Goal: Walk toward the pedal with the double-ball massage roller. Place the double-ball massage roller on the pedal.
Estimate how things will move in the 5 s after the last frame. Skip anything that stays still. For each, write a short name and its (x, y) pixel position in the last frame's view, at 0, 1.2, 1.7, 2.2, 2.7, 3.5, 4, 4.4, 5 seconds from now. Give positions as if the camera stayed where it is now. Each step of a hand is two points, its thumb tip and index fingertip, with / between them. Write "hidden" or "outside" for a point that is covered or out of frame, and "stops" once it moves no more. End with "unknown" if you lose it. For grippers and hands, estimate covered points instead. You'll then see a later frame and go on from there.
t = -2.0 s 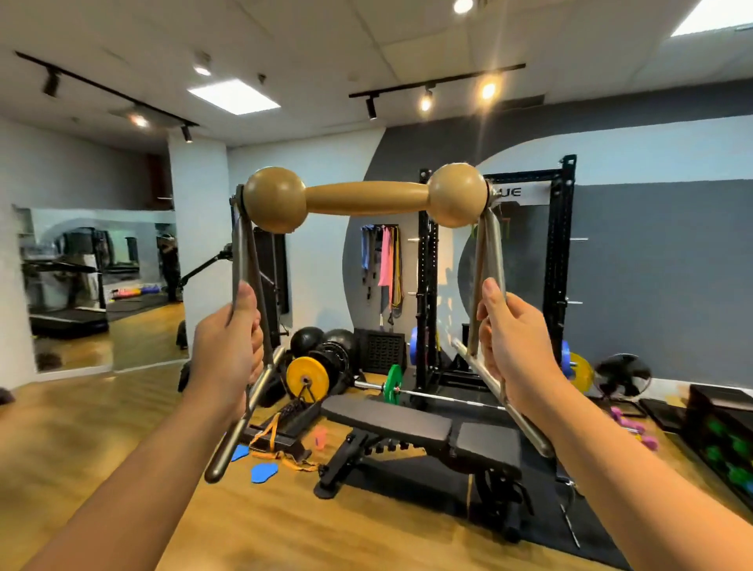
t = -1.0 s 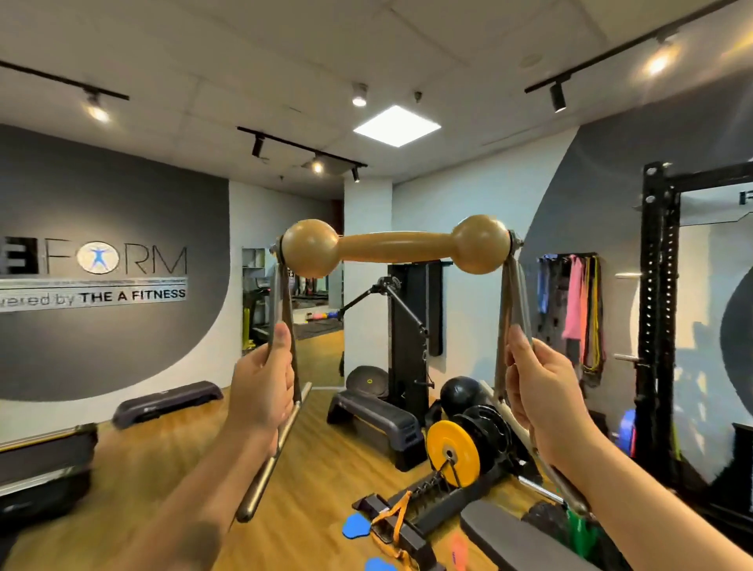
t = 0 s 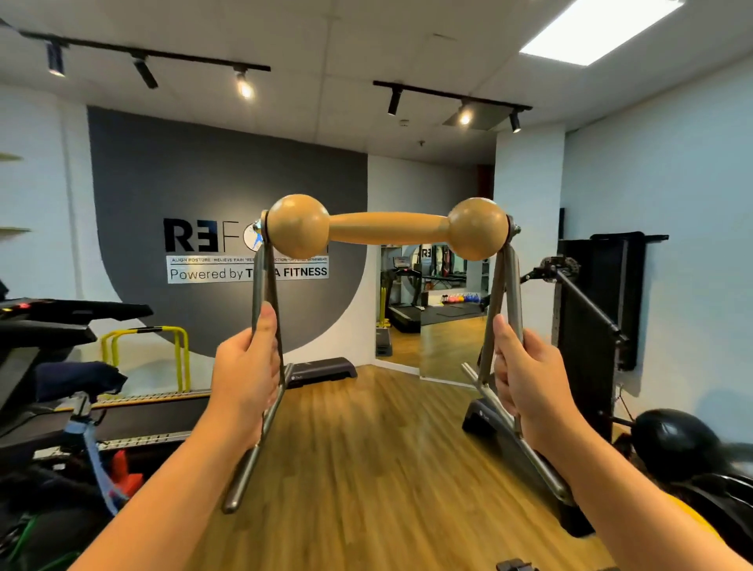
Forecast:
wooden double-ball massage roller with metal legs: (388, 227) (354, 250) (352, 253) (342, 255) (328, 255) (315, 261) (309, 263) (308, 267) (297, 283)
left hand: (271, 307)/(269, 355) (323, 272)/(325, 288) (328, 272)/(329, 283) (321, 270)/(322, 280) (309, 268)/(309, 276) (300, 272)/(301, 279) (295, 272)/(296, 278) (294, 276)/(296, 281) (282, 293)/(285, 300)
right hand: (493, 317)/(488, 347) (387, 278)/(385, 285) (379, 274)/(377, 280) (364, 273)/(362, 278) (346, 270)/(344, 273) (331, 273)/(330, 278) (323, 274)/(322, 278) (320, 277)/(320, 281) (310, 293)/(310, 295)

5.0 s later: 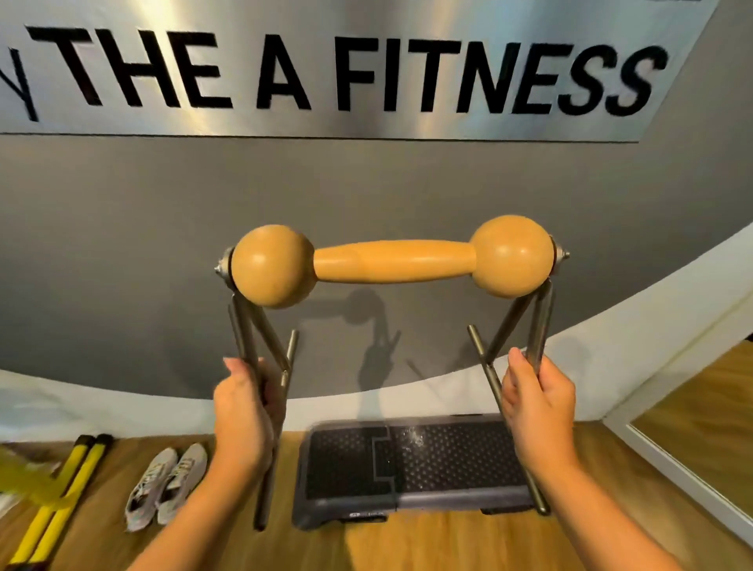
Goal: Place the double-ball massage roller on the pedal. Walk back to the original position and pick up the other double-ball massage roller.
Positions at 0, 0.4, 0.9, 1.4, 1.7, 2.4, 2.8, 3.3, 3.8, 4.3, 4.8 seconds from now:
wooden double-ball massage roller with metal legs: (394, 261) (372, 316) (377, 385) (380, 412) (382, 418) (384, 429) (384, 431) (382, 428) (382, 428) (382, 428) hidden
left hand: (230, 348)/(266, 394) (293, 369)/(305, 398) (328, 416)/(331, 434) (339, 432)/(340, 448) (341, 437)/(340, 456) (343, 446)/(343, 462) (345, 446)/(343, 465) (347, 465)/(333, 446) (342, 427)/(330, 403) (282, 269)/(276, 241) unknown
right hand: (506, 352)/(501, 383) (447, 368)/(448, 384) (426, 414)/(427, 429) (420, 439)/(420, 445) (420, 443)/(420, 450) (418, 449)/(420, 460) (417, 451)/(418, 458) (411, 470)/(422, 461) (382, 416)/(381, 398) (315, 261)/(305, 230) outside

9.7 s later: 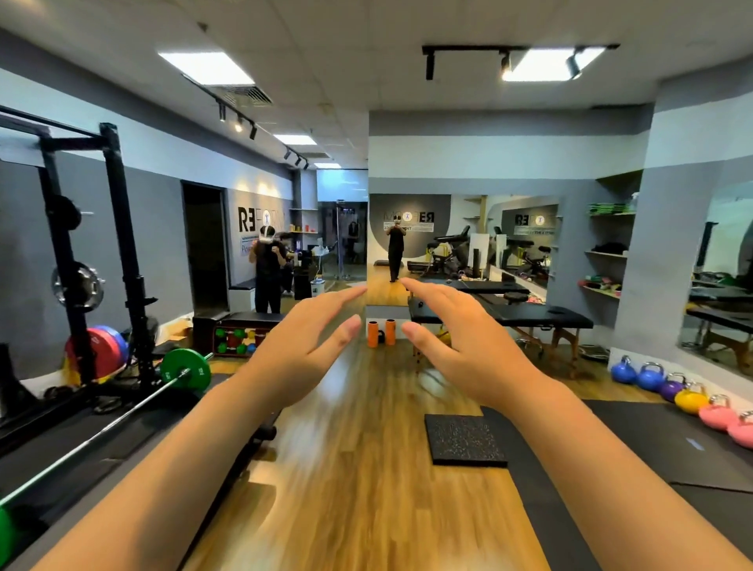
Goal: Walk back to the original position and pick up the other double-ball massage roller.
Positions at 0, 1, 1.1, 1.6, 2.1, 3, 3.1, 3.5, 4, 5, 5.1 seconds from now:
left hand: (356, 315)/(363, 279) (401, 264)/(398, 253) (398, 263)/(394, 253) (380, 260)/(377, 253) (366, 258)/(361, 252) (327, 263)/(321, 257) (324, 263)/(318, 256) (310, 267)/(304, 259) (292, 282)/(283, 277) (262, 348)/(251, 348) (263, 355)/(251, 355)
right hand: (406, 318)/(403, 272) (416, 263)/(414, 249) (413, 264)/(411, 251) (389, 264)/(388, 254) (372, 260)/(370, 251) (331, 263)/(327, 256) (327, 264)/(323, 257) (312, 267)/(306, 260) (293, 281)/(286, 274) (268, 345)/(259, 341) (270, 351)/(259, 347)

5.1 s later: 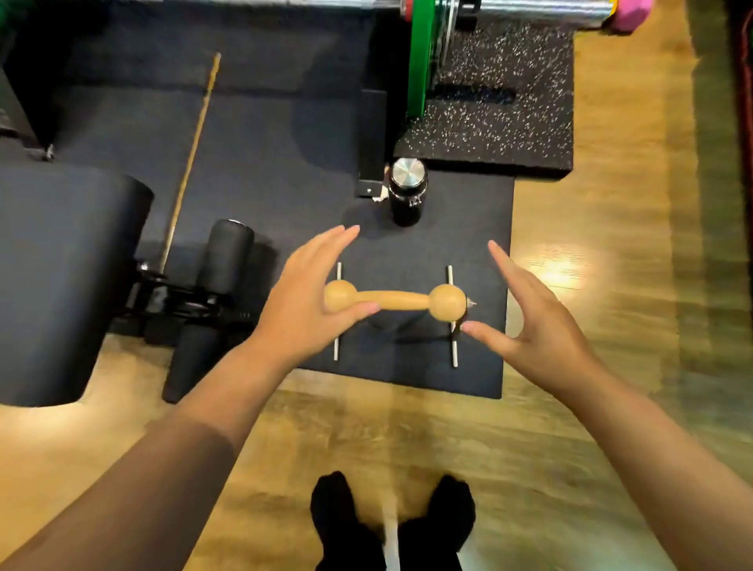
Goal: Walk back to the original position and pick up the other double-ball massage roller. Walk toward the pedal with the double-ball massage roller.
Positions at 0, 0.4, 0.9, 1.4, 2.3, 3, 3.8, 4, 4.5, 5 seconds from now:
wooden double-ball massage roller with metal legs: (393, 300) (393, 300) (392, 292) (398, 304) (379, 202) hidden hidden hidden hidden hidden
left hand: (375, 310)/(352, 234) (349, 334)/(300, 287) (353, 315)/(340, 312) (335, 320)/(342, 322) (264, 279)/(259, 319) unknown
right hand: (463, 331)/(490, 246) (453, 332)/(492, 279) (441, 319)/(445, 317) (454, 338)/(450, 334) (488, 296)/(494, 318) unknown

